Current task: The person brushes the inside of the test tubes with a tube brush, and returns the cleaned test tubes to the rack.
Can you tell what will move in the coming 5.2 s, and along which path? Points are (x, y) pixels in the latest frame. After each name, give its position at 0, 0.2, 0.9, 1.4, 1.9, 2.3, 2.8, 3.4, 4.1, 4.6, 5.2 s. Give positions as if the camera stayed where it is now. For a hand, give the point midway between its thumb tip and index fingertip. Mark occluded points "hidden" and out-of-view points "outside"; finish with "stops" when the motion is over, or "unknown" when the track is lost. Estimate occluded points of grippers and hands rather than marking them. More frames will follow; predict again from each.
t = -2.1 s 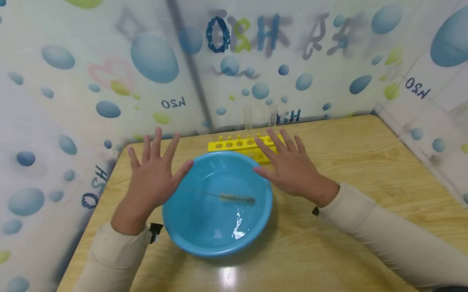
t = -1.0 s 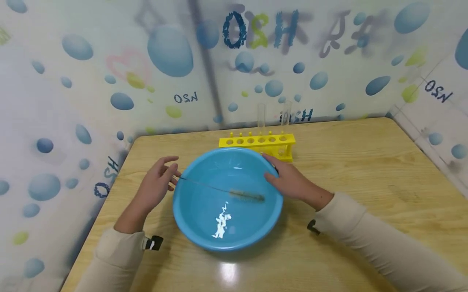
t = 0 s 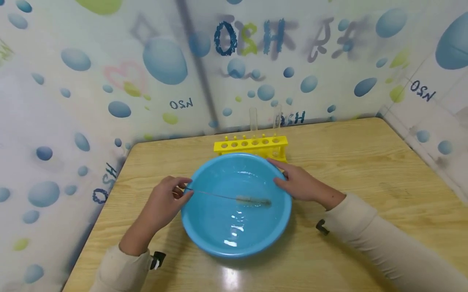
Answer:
blue plastic basin: (236, 205) (243, 206) (262, 206) stops
wire tube brush: (227, 197) (233, 198) (246, 199) (247, 199) (247, 202) (247, 202) (245, 200) (238, 196) (211, 189) (212, 179) (207, 173)
clear glass test tube: (276, 131) (276, 131) (276, 131) (276, 131) (277, 131) (281, 117) (314, 131) (292, 172) (296, 176) stops
left hand: (188, 188) (194, 193) (210, 198) (209, 196) (209, 198) (208, 197) (204, 197) (193, 193) (164, 175) (150, 168) (144, 164)
right hand: (266, 170) (271, 169) (283, 166) (283, 138) (271, 131) (277, 115) (304, 136) (279, 172) (277, 177) stops

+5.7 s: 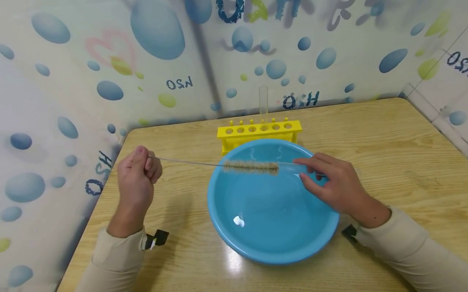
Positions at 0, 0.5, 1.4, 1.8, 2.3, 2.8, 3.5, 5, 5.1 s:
wire tube brush: (212, 165) (211, 164) (215, 165) (215, 166) (222, 166) (228, 167) (238, 168) (255, 172) (256, 173)
left hand: (139, 156) (140, 156) (147, 157) (149, 159) (159, 162) (164, 164) (174, 168) (193, 178) (194, 178)

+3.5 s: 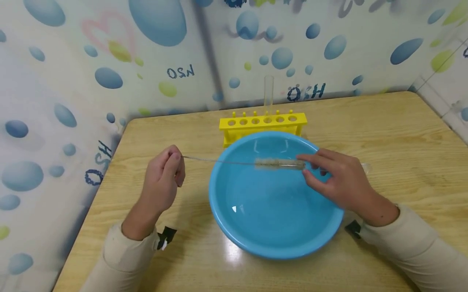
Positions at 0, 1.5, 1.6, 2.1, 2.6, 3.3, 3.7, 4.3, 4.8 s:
wire tube brush: (241, 163) (258, 168) (259, 168) (264, 169) (274, 171) (286, 172) (288, 172) (295, 172) (296, 173)
clear glass test tube: (323, 166) (324, 167) (324, 167) (324, 166) (326, 167) (316, 170) stops
left hand: (174, 162) (194, 172) (195, 172) (203, 175) (214, 181) (224, 182) (228, 182) (236, 186) (238, 186)
right hand: (297, 167) (296, 168) (296, 169) (296, 169) (295, 170) (286, 173) (284, 174) stops

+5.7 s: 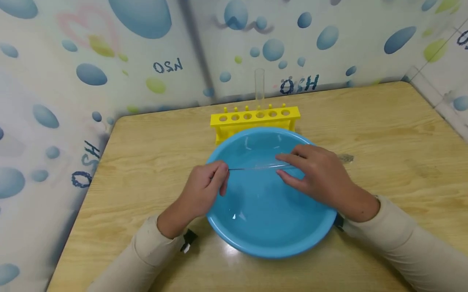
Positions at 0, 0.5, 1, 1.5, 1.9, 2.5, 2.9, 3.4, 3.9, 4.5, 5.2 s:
left hand: (222, 176) (225, 175) (222, 179) (222, 179) (232, 183) (228, 192) (223, 185) (224, 186) (223, 184) (220, 182) (230, 185)

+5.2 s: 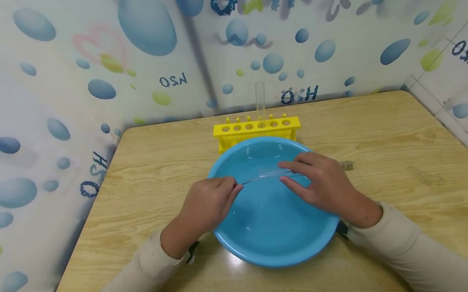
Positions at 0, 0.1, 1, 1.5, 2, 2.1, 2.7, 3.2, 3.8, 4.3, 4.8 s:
left hand: (233, 192) (233, 194) (230, 186) (229, 188) (223, 189) (224, 187) (224, 189) (231, 183) (233, 178) (234, 183) (232, 190)

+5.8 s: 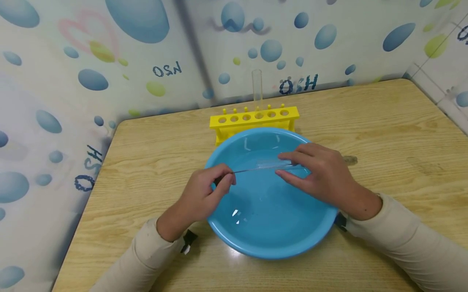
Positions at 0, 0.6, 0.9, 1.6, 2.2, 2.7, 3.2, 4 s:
left hand: (229, 181) (228, 177) (228, 178) (214, 178) (220, 179) (217, 178) (229, 183) (217, 183)

